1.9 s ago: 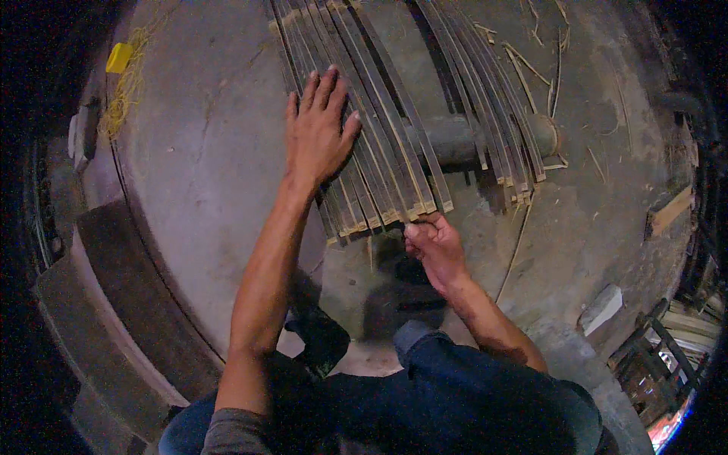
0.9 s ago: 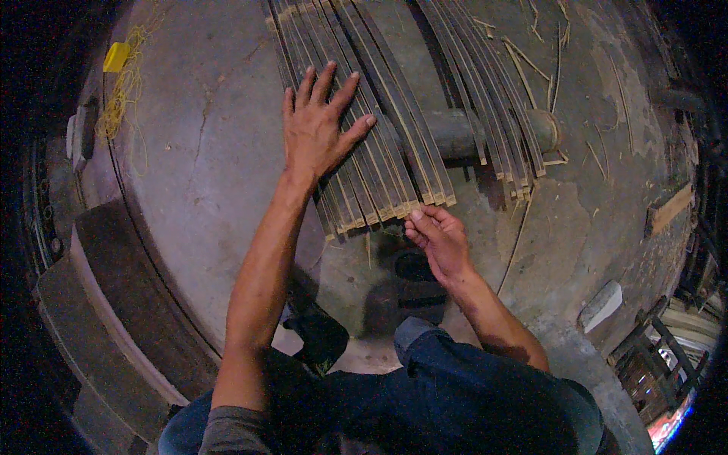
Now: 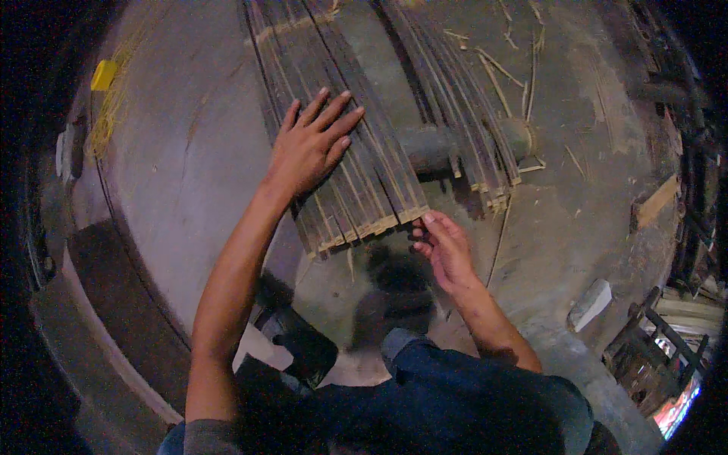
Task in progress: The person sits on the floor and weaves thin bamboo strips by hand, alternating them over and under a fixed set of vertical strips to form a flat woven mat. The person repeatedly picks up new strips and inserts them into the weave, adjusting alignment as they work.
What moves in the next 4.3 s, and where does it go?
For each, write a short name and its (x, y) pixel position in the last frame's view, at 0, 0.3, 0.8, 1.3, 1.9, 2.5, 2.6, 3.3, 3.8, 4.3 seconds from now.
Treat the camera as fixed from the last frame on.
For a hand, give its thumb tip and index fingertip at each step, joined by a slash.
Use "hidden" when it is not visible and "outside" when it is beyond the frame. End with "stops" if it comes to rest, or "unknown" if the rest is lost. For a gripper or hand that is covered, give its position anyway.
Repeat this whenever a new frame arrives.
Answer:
dark bamboo strip: (420, 80) (408, 70) outside (356, 83) (391, 91) (384, 99) (382, 100) (268, 149) (282, 147) (295, 145)
left hand: (343, 138)/(358, 110) (344, 144)/(359, 113) (353, 156)/(360, 126) (349, 151)/(360, 123) (343, 142)/(356, 113) (344, 141)/(358, 113) (344, 141)/(358, 113) (251, 141)/(257, 135) (271, 130)/(267, 118) (274, 128)/(269, 117)
right hand: (433, 212)/(427, 211) (462, 197)/(454, 195) (399, 169)/(391, 99) (419, 207)/(410, 191) (446, 227)/(443, 216) (450, 213)/(443, 208) (446, 215)/(440, 208) (319, 281)/(320, 268) (330, 250)/(326, 254) (379, 245)/(375, 236)

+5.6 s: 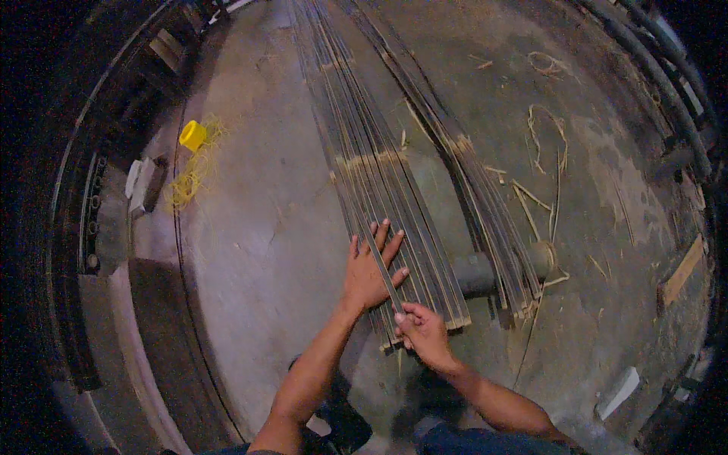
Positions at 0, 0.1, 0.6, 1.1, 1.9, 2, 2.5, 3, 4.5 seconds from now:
dark bamboo strip: (345, 176) (353, 192) (370, 252) (381, 250) (376, 251) (378, 247) hidden hidden hidden
dark bamboo strip: hidden hidden hidden hidden hidden hidden (430, 191) (408, 163) (444, 230)
left hand: (403, 270)/(397, 233) (401, 269)/(395, 233) (356, 237)/(334, 214) (367, 242)/(339, 222) (368, 245)/(353, 228) (365, 243)/(348, 230) (411, 269)/(413, 233) (437, 277)/(437, 241) unknown
right hand: (398, 322)/(398, 310) (402, 339)/(402, 325) (406, 354)/(404, 342) (417, 342)/(420, 338) (405, 340)/(403, 337) (424, 339)/(423, 333) (485, 312)/(476, 302) (476, 289)/(471, 283) (478, 316)/(476, 312)

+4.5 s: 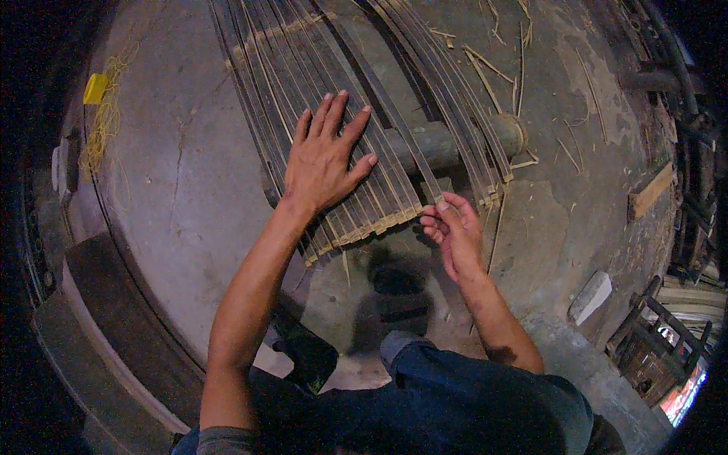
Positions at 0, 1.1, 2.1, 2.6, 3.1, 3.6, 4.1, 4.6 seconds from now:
dark bamboo strip: hidden (420, 71) (390, 76) (376, 90) (344, 43) hidden hidden hidden
dark bamboo strip: hidden hidden hidden hidden (380, 6) outside (390, 64) (385, 79)
right hand: (436, 205)/(432, 201) (490, 223)/(479, 226) (448, 196)/(447, 182) (451, 203)/(441, 200) (454, 188)/(444, 160) (462, 205)/(454, 176) (450, 190)/(452, 170) (440, 198)/(436, 190)

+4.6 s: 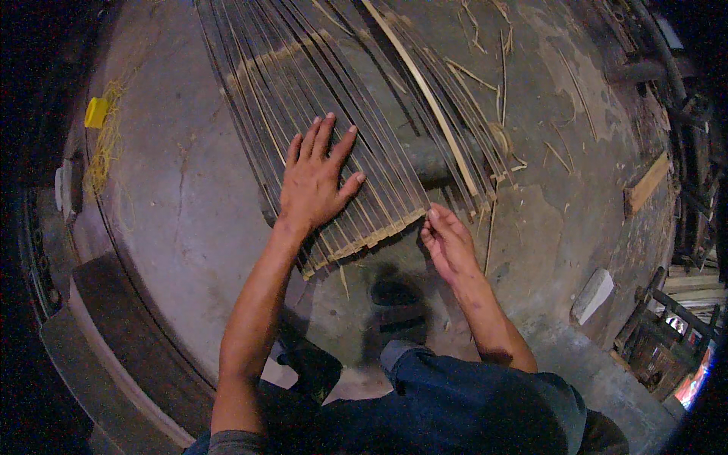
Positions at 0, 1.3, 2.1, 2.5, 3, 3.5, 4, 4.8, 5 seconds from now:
dark bamboo strip: (375, 105) (247, 182) (254, 156) (254, 156) hidden hidden hidden hidden hidden
bamboo strip with pale underside: (427, 91) (427, 91) (427, 91) (429, 97) (309, 13) (331, 113) (373, 115) (369, 114) hidden
dark bamboo strip: hidden hidden hidden hidden hidden (405, 96) (405, 96) (396, 113) (379, 109)
right hand: (435, 213)/(431, 206) (320, 289)/(317, 285) (471, 220)/(461, 215) (482, 208)/(472, 208) (424, 215)/(418, 176) (395, 225)/(392, 208) (447, 231)/(436, 214) (462, 225)/(458, 219) (442, 214)/(443, 211)

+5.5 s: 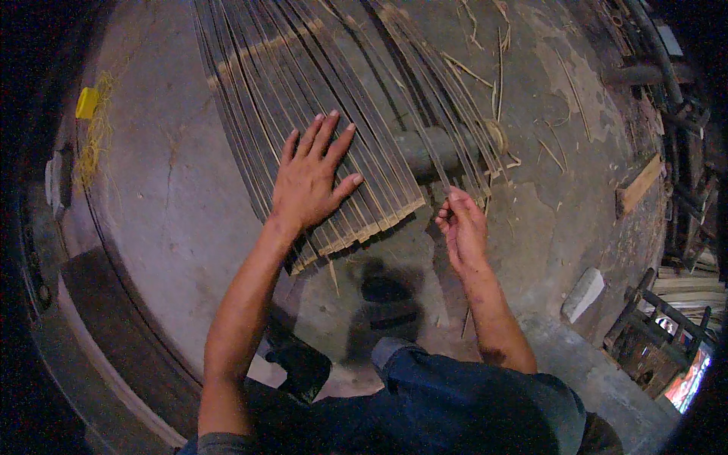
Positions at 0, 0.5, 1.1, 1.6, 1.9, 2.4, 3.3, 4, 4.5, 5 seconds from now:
dark bamboo strip: (407, 97) (377, 98) (381, 109) (385, 106) (382, 106) hidden hidden hidden hidden hidden
bamboo strip with pale underside: hidden hidden hidden hidden hidden (376, 48) (326, 19) (370, 88) (384, 94) (396, 93)
right hand: (451, 197)/(444, 191) (431, 199)/(424, 190) (432, 217)/(428, 204) (421, 212)/(416, 206) (430, 205)/(424, 204) (445, 185)/(427, 175) (436, 188)/(421, 184) (445, 200)/(444, 194) (448, 199)/(441, 192) (447, 189)/(446, 186)

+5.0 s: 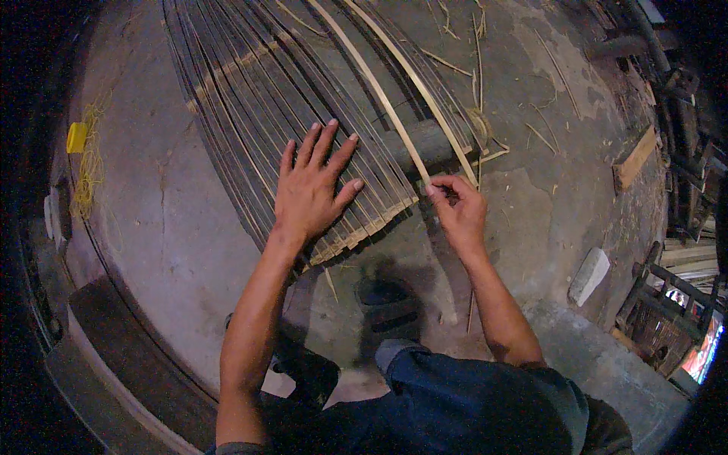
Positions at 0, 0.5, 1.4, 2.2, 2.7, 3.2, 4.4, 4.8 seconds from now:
bamboo strip with pale underside: (375, 91) (374, 99) (370, 95) (328, 124) (300, 146) (298, 145) (305, 163) (303, 154)
left hand: (358, 180)/(356, 136) (368, 171)/(363, 126) (363, 159)/(357, 113) (344, 151)/(307, 113) (285, 151)/(275, 125) (293, 145)/(269, 117) (282, 149)/(264, 115) (294, 147)/(276, 116)
right hand: (437, 184)/(437, 181) (434, 196)/(424, 205) (429, 196)/(424, 184) (401, 240)/(398, 226) (364, 253)/(365, 238) (366, 249)/(361, 246) (374, 274)/(375, 263) (362, 242)/(366, 240)

